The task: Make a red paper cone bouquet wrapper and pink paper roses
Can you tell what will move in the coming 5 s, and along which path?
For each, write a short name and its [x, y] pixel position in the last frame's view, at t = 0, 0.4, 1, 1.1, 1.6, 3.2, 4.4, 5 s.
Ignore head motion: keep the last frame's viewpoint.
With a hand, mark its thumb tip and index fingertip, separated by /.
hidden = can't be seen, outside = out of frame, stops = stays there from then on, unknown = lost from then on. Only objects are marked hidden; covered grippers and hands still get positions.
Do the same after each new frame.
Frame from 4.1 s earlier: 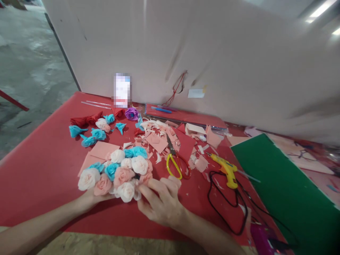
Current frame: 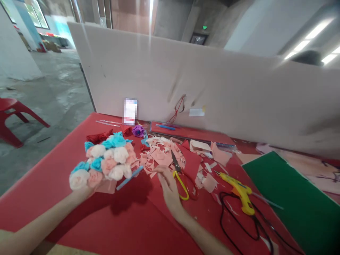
bouquet of pink, white and blue paper roses: hidden [87, 117] [93, 114] [93, 113] [106, 116] [108, 115] hidden [109, 117]
right hand: [160, 173]/[153, 173] [149, 181]/[144, 182] stops

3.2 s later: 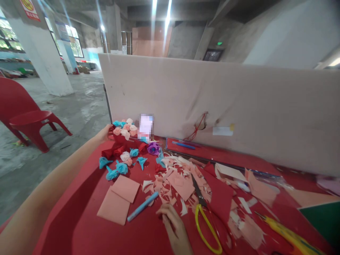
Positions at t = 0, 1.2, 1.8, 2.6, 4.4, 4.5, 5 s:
bouquet of pink, white and blue paper roses: [124, 130] hidden [125, 131] [138, 143] [136, 148] [136, 147] [132, 148]
right hand: [163, 214]/[158, 218] [163, 214]/[157, 218] [163, 214]/[158, 218] [164, 214]/[157, 219] [163, 167]/[161, 174] [154, 153]/[152, 155] [138, 141]/[133, 138]

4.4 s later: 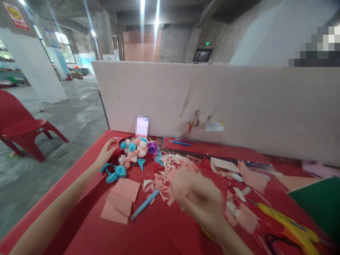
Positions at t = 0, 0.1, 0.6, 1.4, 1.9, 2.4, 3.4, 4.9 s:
bouquet of pink, white and blue paper roses: [134, 149] [135, 149] [132, 150] [135, 149] [133, 149] [133, 149] [134, 150] [131, 156]
blue paper rose: [141, 163] [141, 163] [141, 163] [141, 163] [141, 163] [141, 163] [141, 163] [122, 141]
left hand: [117, 145]/[117, 141] [119, 144]/[120, 140] [121, 142]/[124, 139] stops
right hand: [160, 164]/[158, 171] [152, 153]/[149, 154] [136, 143]/[131, 140] [151, 136]/[150, 134] [146, 140]/[146, 139] [140, 139]/[141, 139] [139, 165]/[142, 163] [125, 144]/[122, 138]

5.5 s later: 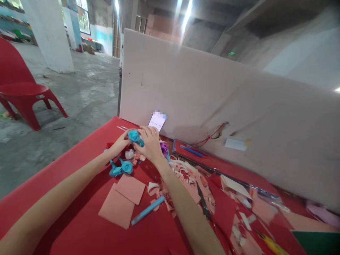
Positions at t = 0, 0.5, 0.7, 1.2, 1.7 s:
bouquet of pink, white and blue paper roses: [139, 152] [145, 145] stops
blue paper rose: [135, 137] [133, 135] [134, 138] [132, 137] [140, 130]
left hand: [133, 140]/[136, 131] [137, 134]/[136, 129] [136, 131]/[137, 128] [134, 141]/[130, 132] [141, 131]/[137, 126]
right hand: [135, 142]/[136, 132] [171, 163]/[166, 158] [177, 181]/[171, 178] [166, 254]/[158, 253] outside

